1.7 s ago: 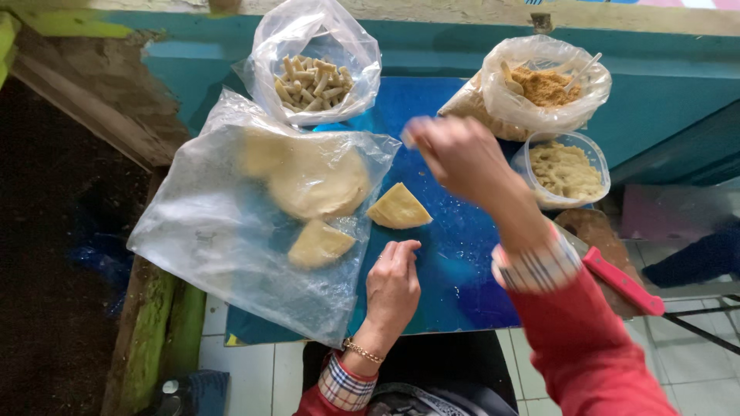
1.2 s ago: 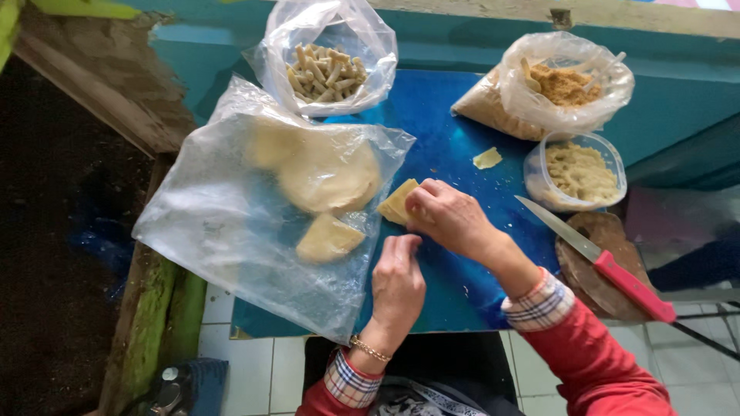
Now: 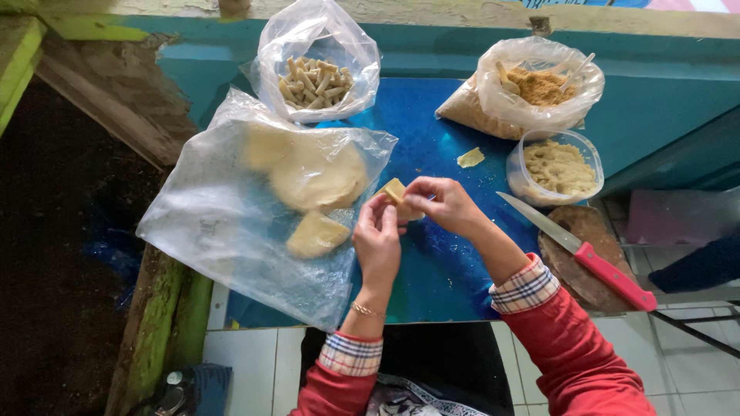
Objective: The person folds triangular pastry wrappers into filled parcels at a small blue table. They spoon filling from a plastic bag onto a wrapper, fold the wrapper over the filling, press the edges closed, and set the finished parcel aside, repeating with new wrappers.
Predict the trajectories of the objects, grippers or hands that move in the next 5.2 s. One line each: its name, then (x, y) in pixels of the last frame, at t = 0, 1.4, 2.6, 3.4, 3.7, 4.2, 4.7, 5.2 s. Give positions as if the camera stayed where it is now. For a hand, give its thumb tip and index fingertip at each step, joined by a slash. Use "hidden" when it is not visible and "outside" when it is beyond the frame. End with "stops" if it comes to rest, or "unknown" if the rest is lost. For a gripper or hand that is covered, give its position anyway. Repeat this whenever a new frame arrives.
thin triangular pastry wrapper: (397, 194) (396, 195) (460, 236) (425, 264) (425, 264) (418, 269) stops
small plastic spoon: (577, 70) (577, 70) (577, 70) (577, 70) (577, 70) (577, 70) (577, 70) (558, 71)
left hand: (391, 205)/(389, 196) (397, 203)/(397, 208) (390, 210)/(375, 194) (415, 288)/(412, 281) (410, 281)/(404, 280) (418, 290)/(410, 287) (414, 293)/(406, 288) (410, 286)/(406, 279)
right hand: (406, 198)/(404, 197) (404, 201)/(402, 200) (462, 246)/(474, 245) (532, 195)/(535, 184) (528, 196)/(542, 190) (426, 278)/(415, 248) (419, 287)/(417, 252) (557, 59)/(558, 63)

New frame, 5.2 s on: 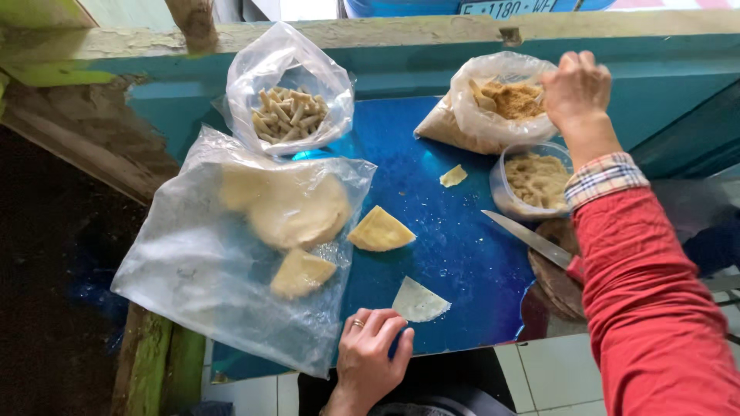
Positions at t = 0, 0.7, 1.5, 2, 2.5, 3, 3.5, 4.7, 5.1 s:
small plastic spoon: (538, 87) (513, 87) (456, 280) (441, 305) (437, 317) (517, 185) hidden (557, 83) (557, 83)
left hand: (409, 332)/(403, 326) (413, 327)/(407, 323) (397, 330)/(401, 313) (412, 339)/(422, 315) (397, 326)/(399, 315) (399, 319)/(392, 319) (400, 321)/(389, 318) (416, 332)/(416, 321) (415, 314)/(414, 314)
right hand: (538, 75)/(540, 79) (512, 78)/(516, 79) (474, 261)/(469, 265) (449, 306)/(447, 297) (448, 331)/(447, 318) (575, 180)/(560, 192) (523, 123)/(549, 96) (431, 336)/(430, 315) (425, 313)/(428, 307)

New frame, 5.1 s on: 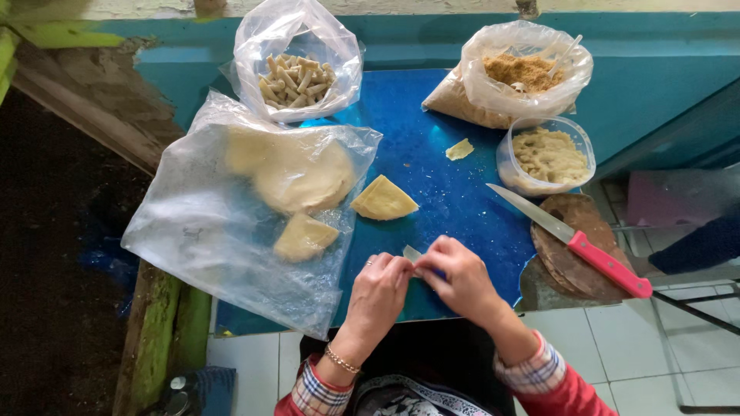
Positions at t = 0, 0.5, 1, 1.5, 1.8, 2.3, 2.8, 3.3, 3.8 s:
thin triangular pastry wrapper: (413, 261) (411, 256) (410, 253) (409, 243) (401, 237) (314, 52) hidden hidden hidden
thin triangular pastry wrapper: hidden hidden hidden hidden hidden hidden hidden (382, 196) (398, 197)
left hand: (408, 271)/(407, 271) (404, 261)/(400, 259) (408, 258)/(401, 261) (406, 251)/(404, 250) (398, 247)/(397, 233) (386, 241)/(386, 232) (383, 244)/(384, 234) (391, 243)/(389, 224) (396, 213)/(399, 204)
right hand: (418, 272)/(421, 266) (420, 274)/(415, 264) (419, 265)/(421, 259) (415, 256)/(414, 241) (408, 249)/(406, 226) (332, 45)/(316, 18) (383, 214)/(384, 205) (394, 196)/(394, 193) (409, 217)/(410, 203)

